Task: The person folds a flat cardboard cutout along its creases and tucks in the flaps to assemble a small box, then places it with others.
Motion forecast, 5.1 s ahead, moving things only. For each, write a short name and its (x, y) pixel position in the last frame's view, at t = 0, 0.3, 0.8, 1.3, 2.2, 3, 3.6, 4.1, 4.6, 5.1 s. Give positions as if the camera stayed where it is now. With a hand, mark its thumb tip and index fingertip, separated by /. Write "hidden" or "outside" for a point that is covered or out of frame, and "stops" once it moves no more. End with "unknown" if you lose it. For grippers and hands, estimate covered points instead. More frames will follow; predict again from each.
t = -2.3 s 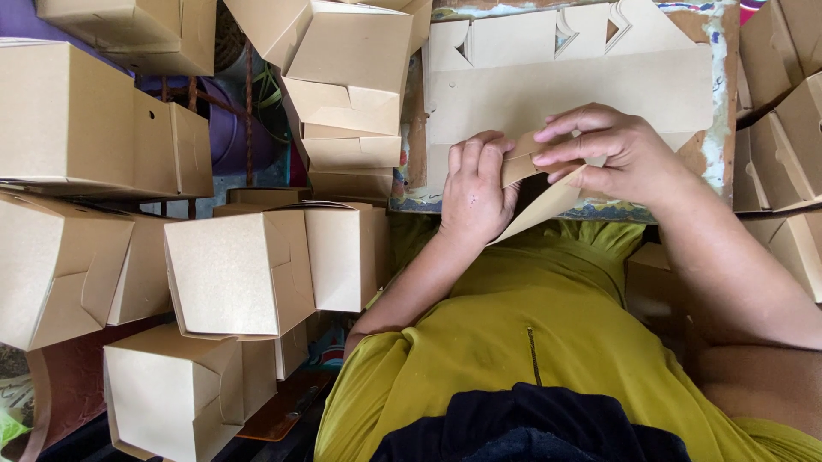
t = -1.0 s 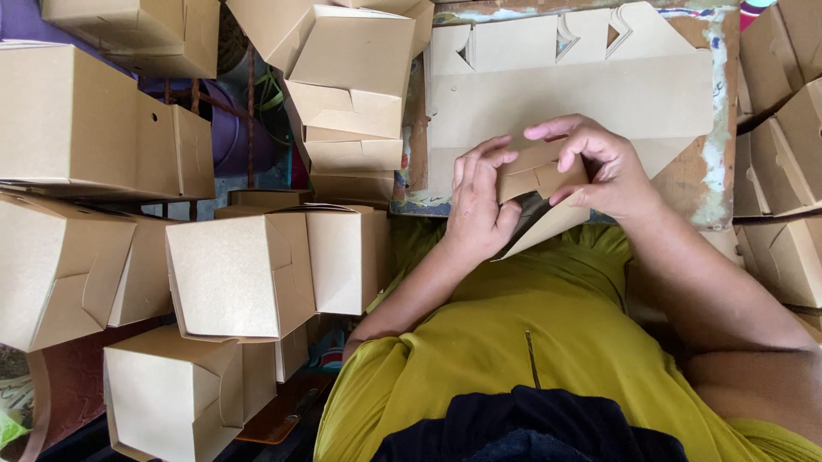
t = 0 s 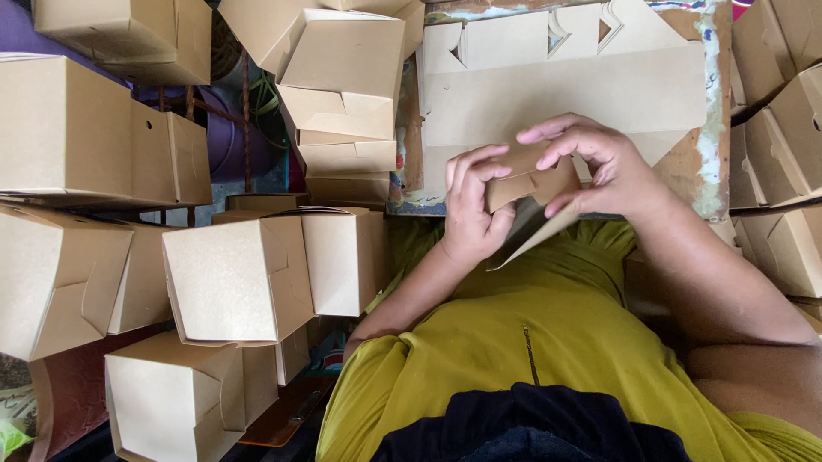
small brown cardboard box: (532, 193) (526, 192) (514, 186) (513, 183) (500, 162) (507, 157) (512, 157) (518, 156) (520, 160) (522, 171)
left hand: (512, 195)/(511, 174) (495, 198)/(494, 181) (492, 202)/(471, 162) (500, 200)/(480, 160) (495, 190)/(461, 164) (491, 181)/(457, 155) (517, 210)/(490, 158) (509, 192)/(480, 178) (518, 183)/(486, 170) (503, 198)/(461, 161)
right hand: (545, 219)/(541, 171) (538, 208)/(539, 155) (544, 189)/(544, 169) (532, 185)/(541, 131) (522, 158)/(541, 171) (573, 132)/(553, 113) (526, 148)/(517, 145) (531, 124)/(556, 83) (527, 133)/(539, 89) (535, 145)/(519, 91)

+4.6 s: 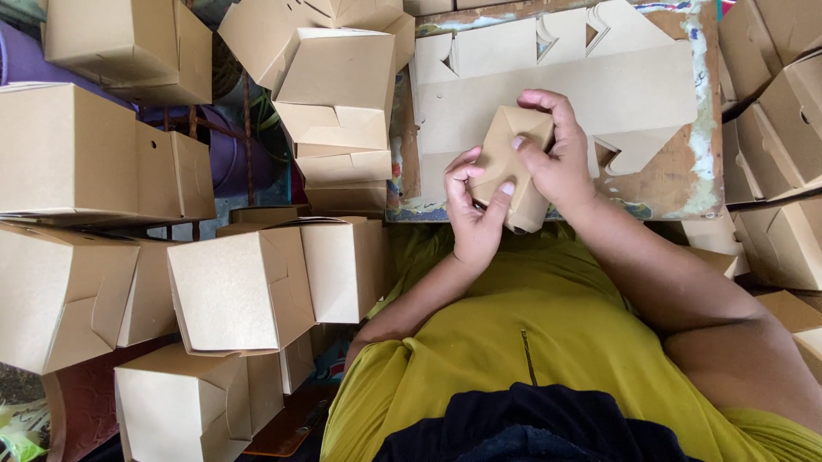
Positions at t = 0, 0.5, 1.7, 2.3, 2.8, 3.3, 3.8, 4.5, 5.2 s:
small brown cardboard box: (514, 164) (515, 175) (509, 160) (520, 164) (519, 161) (516, 167) (522, 163) (525, 156) (518, 133)
left hand: (512, 187)/(481, 176) (498, 203)/(455, 168) (468, 181)/(455, 142) (481, 175)/(462, 137) (472, 176)/(461, 137) (457, 168)/(459, 135) (466, 169)/(461, 137) (472, 170)/(464, 134) (474, 184)/(455, 126)
right hand: (520, 138)/(529, 95) (526, 149)/(509, 98) (510, 135)/(521, 88) (474, 166)/(476, 136) (476, 159)/(475, 135) (477, 164)/(471, 134) (476, 152)/(465, 113) (476, 169)/(469, 108) (539, 122)/(559, 68)

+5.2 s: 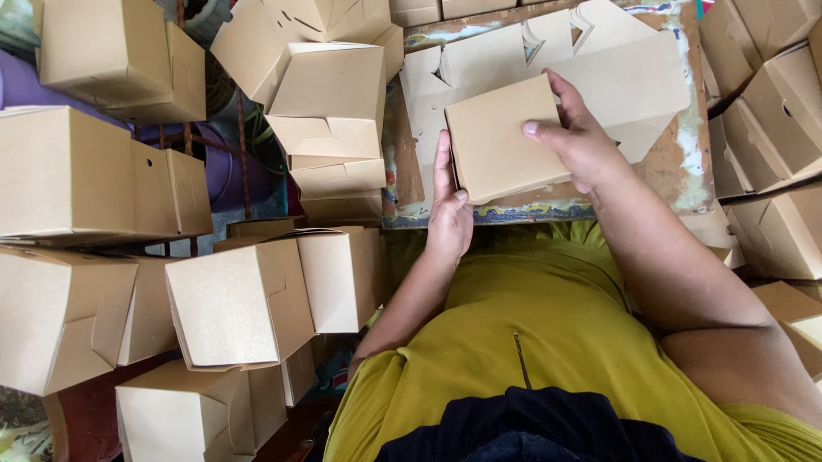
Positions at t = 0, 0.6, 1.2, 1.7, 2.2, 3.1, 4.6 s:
small brown cardboard box: (506, 139) (499, 134) (507, 132) (501, 130) (487, 125) (481, 134) (492, 183)
left hand: (464, 192)/(443, 135) (454, 170)/(442, 123) (429, 162)/(441, 125) (450, 167)/(450, 153) (452, 164)/(431, 142) (420, 174)/(420, 143) (468, 199)/(468, 187)
right hand: (526, 128)/(543, 73) (516, 125)/(548, 73) (532, 120)/(548, 85) (524, 135)/(559, 59) (501, 167)/(547, 100) (513, 158)/(561, 84) (514, 173)/(488, 147)

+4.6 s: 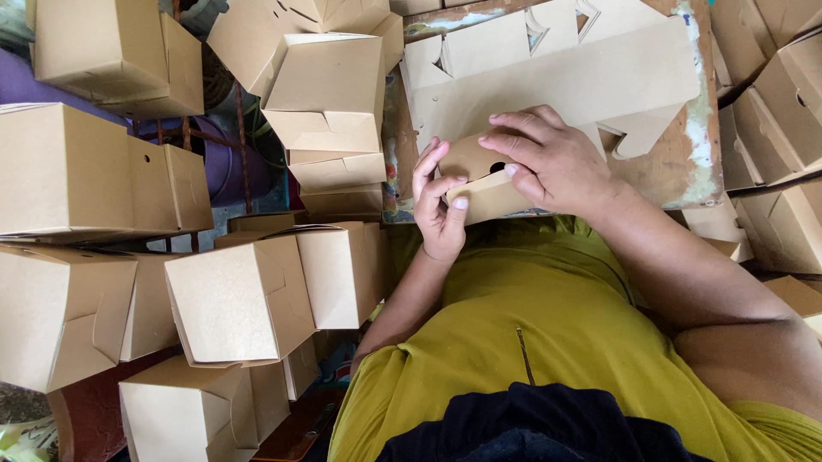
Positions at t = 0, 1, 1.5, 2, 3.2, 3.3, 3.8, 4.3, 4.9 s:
small brown cardboard box: (488, 177) (485, 163) (479, 160) (473, 156) (499, 170) (509, 182) (515, 221) (495, 201) (472, 178)
left hand: (463, 193)/(464, 182) (449, 171)/(448, 157) (436, 160)/(442, 145) (444, 152)/(413, 133) (481, 162)/(440, 108) (477, 175)/(453, 117) (471, 195)/(471, 171) (447, 184)/(439, 169) (428, 172)/(417, 153)
right hand: (510, 166)/(484, 140) (506, 150)/(485, 126) (498, 149)/(482, 129) (490, 153)/(473, 136) (499, 137)/(480, 116) (503, 146)/(486, 128) (506, 184)/(489, 168) (489, 150)/(477, 140) (593, 282)/(586, 239)

